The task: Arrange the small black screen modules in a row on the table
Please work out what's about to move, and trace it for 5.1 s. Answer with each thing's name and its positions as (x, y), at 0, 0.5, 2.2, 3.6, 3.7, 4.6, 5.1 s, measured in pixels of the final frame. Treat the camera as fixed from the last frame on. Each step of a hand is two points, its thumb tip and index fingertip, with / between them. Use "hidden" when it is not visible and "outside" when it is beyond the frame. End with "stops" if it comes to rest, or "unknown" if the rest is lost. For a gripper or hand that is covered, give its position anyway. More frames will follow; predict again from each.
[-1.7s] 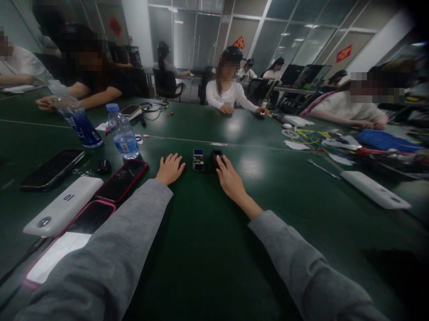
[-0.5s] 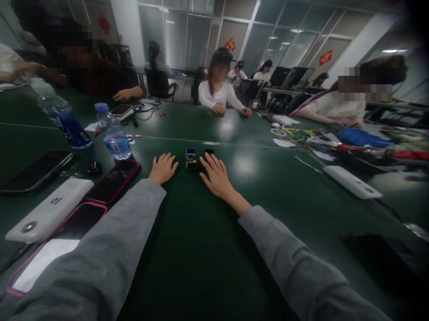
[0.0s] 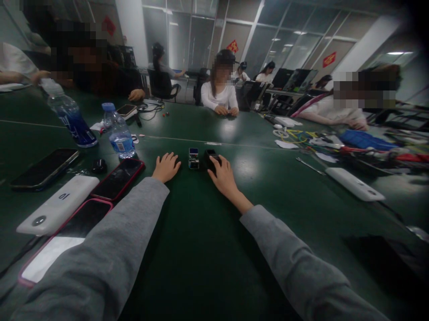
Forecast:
right hand: (210, 170)/(209, 157) (217, 162)/(218, 155) unknown

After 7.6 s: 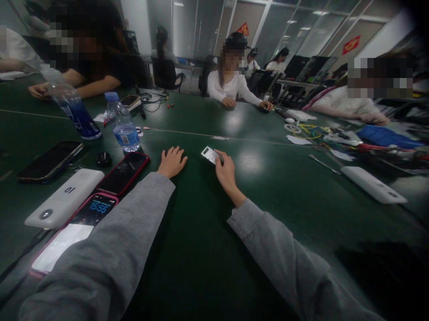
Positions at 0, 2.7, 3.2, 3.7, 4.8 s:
black cased screen module: hidden hidden hidden (205, 173) (203, 153)

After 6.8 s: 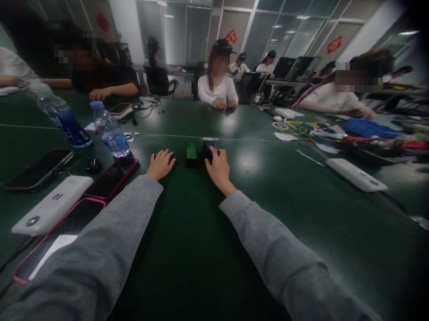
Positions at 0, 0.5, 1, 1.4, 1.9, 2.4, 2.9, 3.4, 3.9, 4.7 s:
black cased screen module: (209, 151) (216, 150) (217, 151) (213, 151) (211, 152) (211, 152) (212, 150) (203, 152) (207, 146) (220, 151)
right hand: (208, 159)/(211, 147) (216, 154)/(222, 150) (213, 155)/(224, 148) (217, 153)/(221, 149) (214, 152)/(215, 151) (215, 152)/(215, 151) (214, 157)/(215, 146) (203, 163)/(200, 153) (207, 156)/(212, 142) (202, 160)/(202, 147)

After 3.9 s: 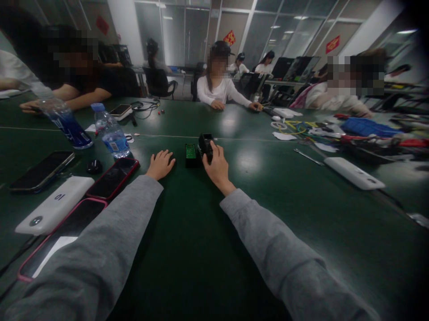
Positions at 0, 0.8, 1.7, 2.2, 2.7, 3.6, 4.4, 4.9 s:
black cased screen module: (191, 155) (191, 155) (191, 155) (191, 155) (190, 155) (188, 158) (189, 154) (199, 151)
black cased screen module: (206, 146) (219, 151) (229, 154) stops
bare circuit board screen module: hidden (203, 150) (208, 151) (214, 153) stops
right hand: (206, 155)/(212, 142) (201, 160)/(201, 148) (206, 159)/(205, 149) (211, 159)/(211, 149) (187, 161)/(193, 149) (194, 157)/(193, 155) (192, 152)/(196, 153) (195, 158)/(202, 145)

